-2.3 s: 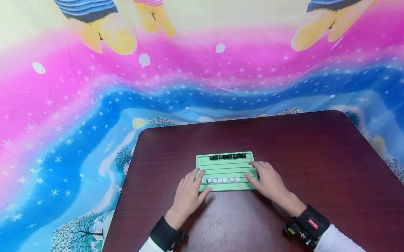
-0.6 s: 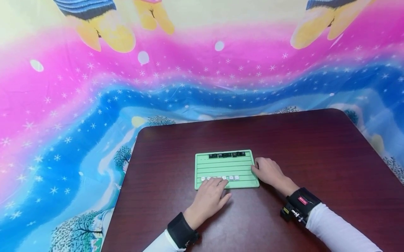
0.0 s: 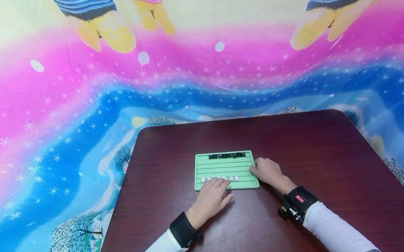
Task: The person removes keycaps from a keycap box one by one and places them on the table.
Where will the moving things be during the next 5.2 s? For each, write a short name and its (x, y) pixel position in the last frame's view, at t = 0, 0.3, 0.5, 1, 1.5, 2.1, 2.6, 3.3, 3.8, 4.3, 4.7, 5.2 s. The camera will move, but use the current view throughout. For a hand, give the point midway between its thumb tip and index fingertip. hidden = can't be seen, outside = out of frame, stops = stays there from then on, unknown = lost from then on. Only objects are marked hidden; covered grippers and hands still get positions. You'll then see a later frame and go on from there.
left hand: (233, 189) (233, 189) (233, 188) (233, 185) (236, 183) (237, 180) (240, 177) stops

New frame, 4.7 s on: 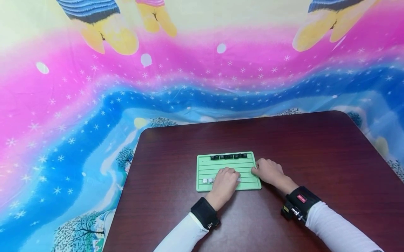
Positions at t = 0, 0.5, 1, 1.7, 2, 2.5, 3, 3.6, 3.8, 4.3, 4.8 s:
white keycap: (239, 179) (240, 179) (241, 178) (244, 183) (246, 187) (250, 190) (254, 194) stops
left hand: (242, 180) (242, 179) (244, 179) (247, 184) (250, 187) (253, 191) (256, 194) stops

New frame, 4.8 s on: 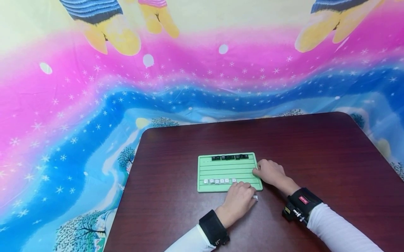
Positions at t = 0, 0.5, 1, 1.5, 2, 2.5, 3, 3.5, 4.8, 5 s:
left hand: (257, 197) (257, 194) (255, 189) (250, 184) (243, 178) (240, 179) stops

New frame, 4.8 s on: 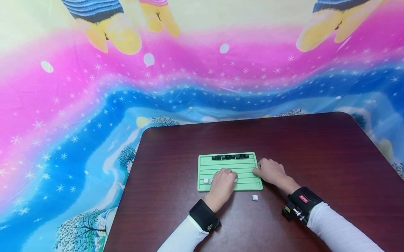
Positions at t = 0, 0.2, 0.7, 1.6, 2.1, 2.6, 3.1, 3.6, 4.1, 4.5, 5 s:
white keycap: (235, 181) (236, 180) (236, 181) (236, 186) (237, 187) (238, 189) (242, 193) (247, 197) (249, 198) stops
left hand: (239, 180) (240, 180) (240, 181) (239, 186) (240, 187) (242, 190) (246, 193) (250, 197) (252, 199) stops

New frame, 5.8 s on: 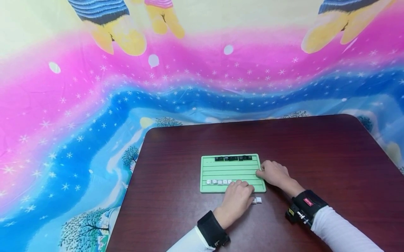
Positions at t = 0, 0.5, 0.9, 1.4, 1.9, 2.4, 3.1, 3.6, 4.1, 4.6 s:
left hand: (255, 196) (250, 191) (248, 189) (244, 187) (240, 184) (237, 182) stops

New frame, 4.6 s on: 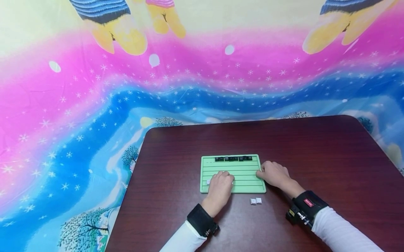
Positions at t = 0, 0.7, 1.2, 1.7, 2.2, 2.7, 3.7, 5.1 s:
white keycap: (233, 183) (235, 184) (236, 187) (239, 189) (242, 192) (246, 197) (249, 201) (249, 201)
left hand: (235, 183) (238, 185) (239, 187) (242, 189) (246, 193) (248, 198) (251, 201) (253, 202)

